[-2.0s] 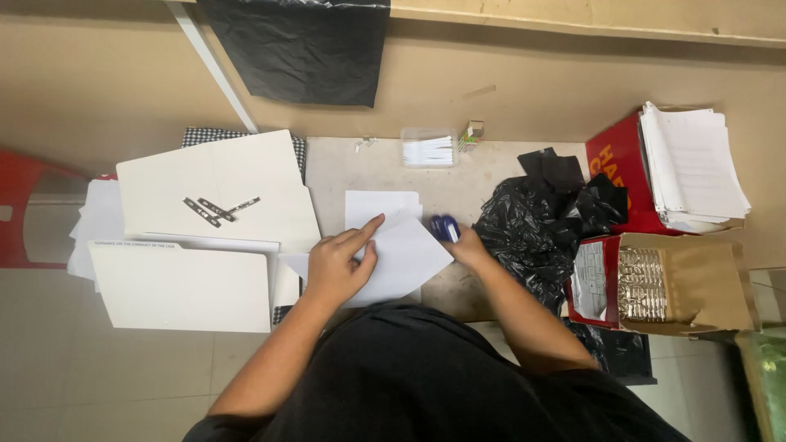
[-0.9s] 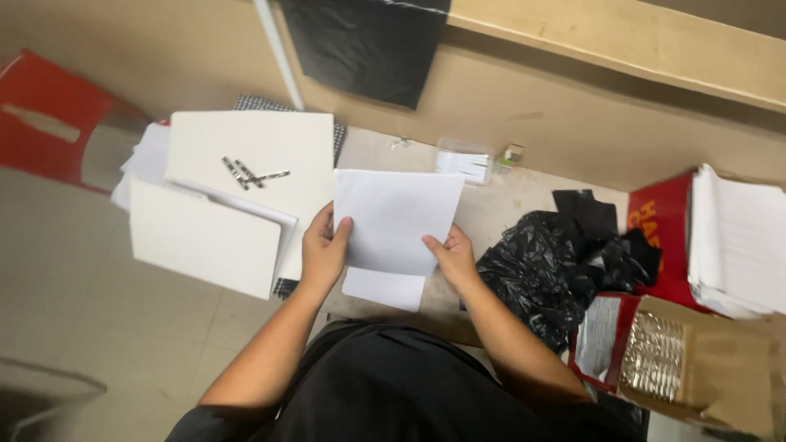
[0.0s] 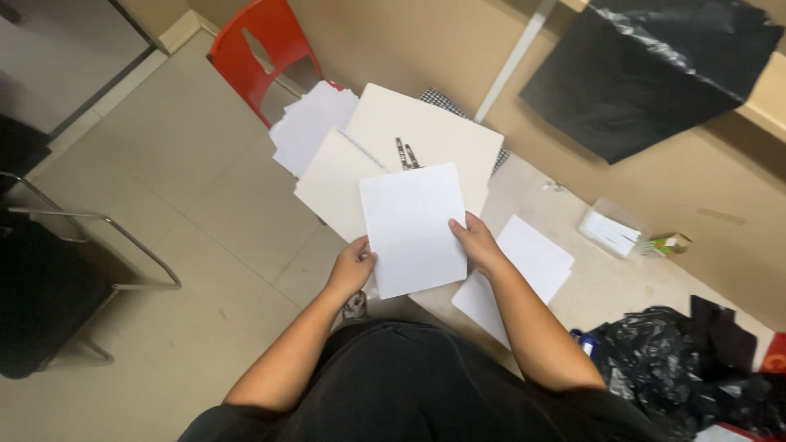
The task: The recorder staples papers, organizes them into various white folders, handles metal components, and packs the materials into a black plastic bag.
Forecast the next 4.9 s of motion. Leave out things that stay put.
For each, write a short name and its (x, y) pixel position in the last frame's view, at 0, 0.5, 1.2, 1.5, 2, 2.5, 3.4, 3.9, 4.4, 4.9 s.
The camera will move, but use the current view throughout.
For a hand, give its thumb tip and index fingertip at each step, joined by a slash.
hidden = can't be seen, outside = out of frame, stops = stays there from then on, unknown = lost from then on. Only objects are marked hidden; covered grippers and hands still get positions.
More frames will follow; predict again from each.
white folder with printed tab: (334, 184) (334, 200) (328, 255) (326, 250) (326, 254) (354, 221) (381, 205) stops
set of white paper sheets: (414, 230) (385, 243) (390, 231) (361, 217) (363, 221) (379, 192) hidden hidden hidden hidden
set of white paper sheets: (522, 270) (522, 270) (522, 270) (522, 270) (522, 270) (522, 270) (522, 270) (520, 297) (565, 296) (575, 294)
left hand: (375, 256)/(376, 240) (322, 221)/(326, 218) (325, 256)/(324, 251) (336, 270)/(320, 248) (337, 270)/(318, 256) (363, 242)/(357, 217) (458, 317)/(470, 299) (475, 332)/(481, 319) (525, 276)/(518, 274) (538, 288)/(544, 282)
right hand: (449, 221)/(445, 217) (405, 255)/(400, 248) (419, 203)/(419, 191) (383, 191)/(384, 182) (382, 201)/(392, 177) (422, 229)/(432, 214) (523, 334)/(545, 345) (533, 344)/(540, 348) (573, 351)/(579, 338) (588, 328)/(602, 318)

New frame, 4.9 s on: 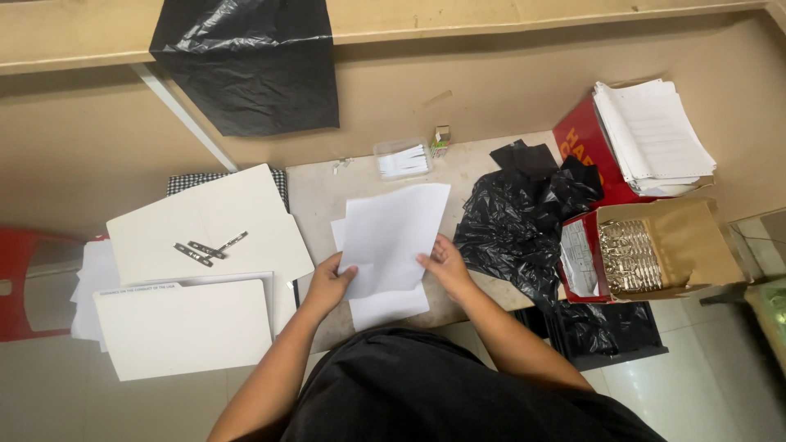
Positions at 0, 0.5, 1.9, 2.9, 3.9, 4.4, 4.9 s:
blue stapler: (448, 259) (441, 255) (400, 219) (380, 233) (433, 230) (453, 264) (439, 282)
set of white paper sheets: (391, 241) (341, 259) (353, 264) (350, 262) (370, 266) (364, 250) (396, 252)
left hand: (357, 267)/(360, 256) (325, 255)/(323, 240) (334, 265)/(337, 230) (335, 265)/(340, 233) (336, 268)/(339, 242) (342, 263)/(344, 244) (361, 259)/(357, 240)
right hand: (417, 256)/(421, 238) (430, 265)/(452, 244) (396, 249)/(393, 183) (377, 263)/(360, 210) (424, 234)/(430, 219) (436, 270)/(458, 262) (448, 229)/(421, 228)

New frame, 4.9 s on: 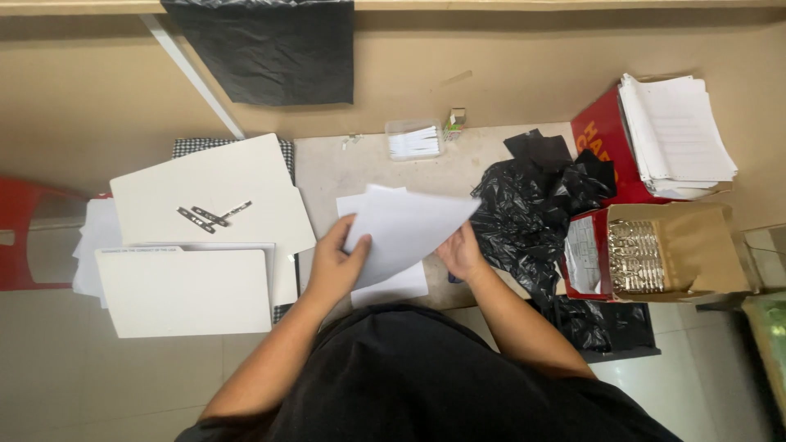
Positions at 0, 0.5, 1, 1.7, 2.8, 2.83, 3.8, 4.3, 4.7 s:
white folder with printed tab: (184, 292) (184, 292) (184, 292) (184, 292) (174, 358) (186, 358) (177, 364) (190, 292) (179, 286)
set of white paper sheets: (403, 233) (362, 233) (257, 279) (206, 302) (222, 302) (218, 284) (186, 309) (199, 254) hidden
left hand: (369, 237)/(366, 217) (320, 259)/(311, 241) (239, 315)/(221, 299) (157, 354)/(153, 340) (171, 372)/(161, 368) (170, 372)/(159, 370) (185, 376)/(147, 382) (245, 314)/(224, 299) (304, 291)/(304, 273)
right hand: (458, 214)/(430, 211) (396, 235)/(391, 217) (287, 251)/(284, 245) (232, 274)/(226, 255) (230, 267)/(223, 261) (225, 261)/(219, 255) (195, 284)/(174, 250) (305, 281)/(298, 271) (384, 255)/(404, 241)

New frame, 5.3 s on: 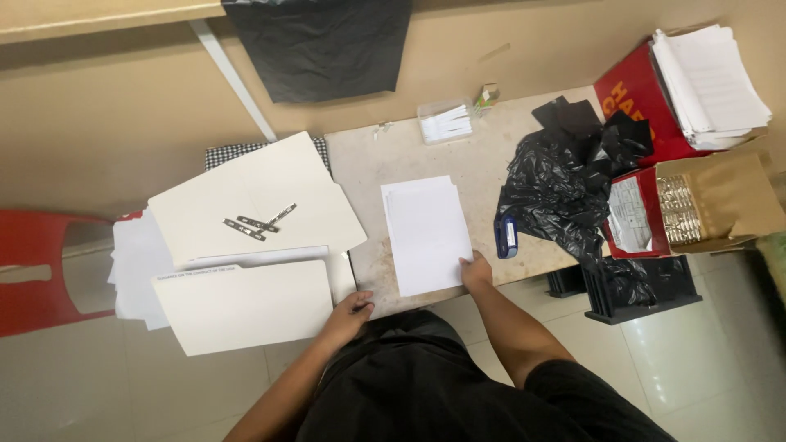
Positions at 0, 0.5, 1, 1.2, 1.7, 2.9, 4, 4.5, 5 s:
blue stapler: (506, 236) (506, 236) (506, 236) (506, 236) (495, 239) (510, 206) (500, 206) (500, 227) (507, 222)
set of white paper sheets: (427, 237) (446, 228) (473, 234) (477, 244) (425, 238) (454, 238) (463, 238) (452, 244) (465, 238)
left hand: (371, 307)/(371, 294) (416, 262)/(403, 252) (450, 228)/(448, 221) (459, 234)/(459, 227) (424, 227)/(419, 214) (442, 247)/(445, 205) (445, 249)/(448, 210) (447, 246)/(447, 211) (459, 238)/(449, 203)
right hand: (460, 258)/(469, 252) (488, 242)/(484, 234) (513, 242)/(507, 216) (506, 222)/(497, 206) (485, 246)/(497, 247) (504, 217)/(484, 185) (490, 212)/(473, 196) (488, 231)/(493, 224) (486, 218)/(504, 205)

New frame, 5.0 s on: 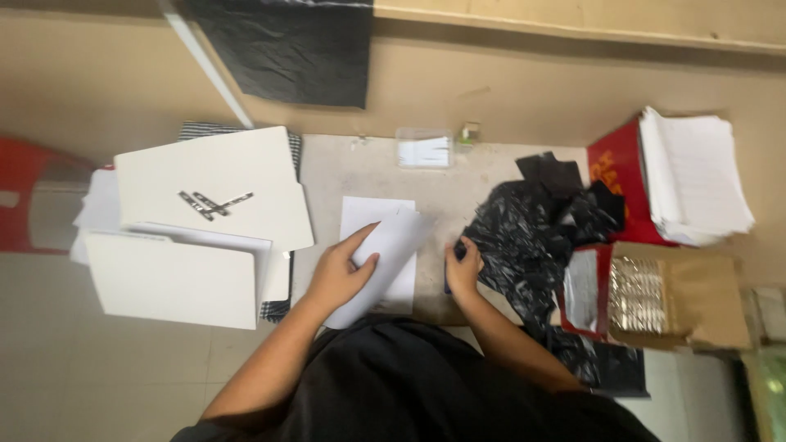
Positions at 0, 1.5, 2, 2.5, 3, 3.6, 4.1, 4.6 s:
blue stapler: (457, 255) (457, 272) stops
white folder with printed tab: (173, 280) (173, 280) (173, 280) (171, 337) (177, 346) (179, 349) (171, 349) (177, 347)
set of white paper sheets: (383, 260) (187, 303) (220, 301) (199, 380) (158, 291) (174, 293) (166, 300) (184, 295)
left hand: (376, 259)/(376, 222) (135, 367)/(146, 347) (146, 354)/(155, 335) (120, 359)/(138, 349) (154, 368)/(160, 360) (151, 368)/(159, 360) (148, 368)/(154, 357) (154, 364)/(159, 354)
right hand: (443, 247)/(466, 238) (218, 266)/(219, 251) (243, 262)/(247, 244) (235, 365)/(233, 362) (176, 247)/(176, 244) (171, 265)/(166, 251) (179, 257)/(173, 245) (210, 267)/(207, 234)

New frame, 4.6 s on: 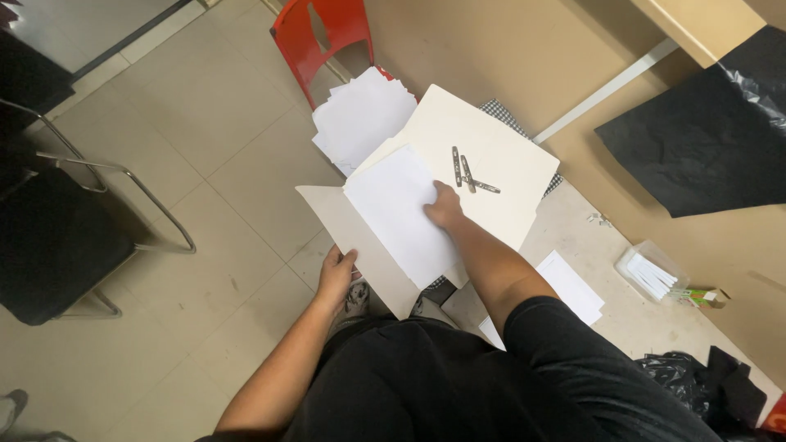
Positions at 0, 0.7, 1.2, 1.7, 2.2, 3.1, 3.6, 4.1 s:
blue stapler: (598, 387) (598, 387) (598, 387) (598, 387) (598, 387) (598, 387) (598, 396) (735, 436)
white folder with printed tab: (357, 246) (406, 218) (417, 218) stops
set of white paper sheets: (400, 215) (444, 207) hidden hidden hidden hidden hidden hidden
set of white paper sheets: (569, 286) (569, 286) (569, 286) (569, 286) (607, 393) outside (713, 424) outside
left hand: (353, 251)/(355, 243) (416, 249)/(415, 229) (429, 290)/(425, 266) (461, 347)/(461, 331) (495, 358)/(487, 340) (600, 367)/(607, 356) (610, 341)/(617, 327) (658, 381)/(690, 370)
right hand: (424, 207)/(440, 180) (478, 275)/(493, 256) (523, 362)/(535, 360) (520, 372)/(542, 381) (552, 402)/(560, 397) (611, 407)/(635, 414) (602, 404)/(595, 400) outside/(752, 423)

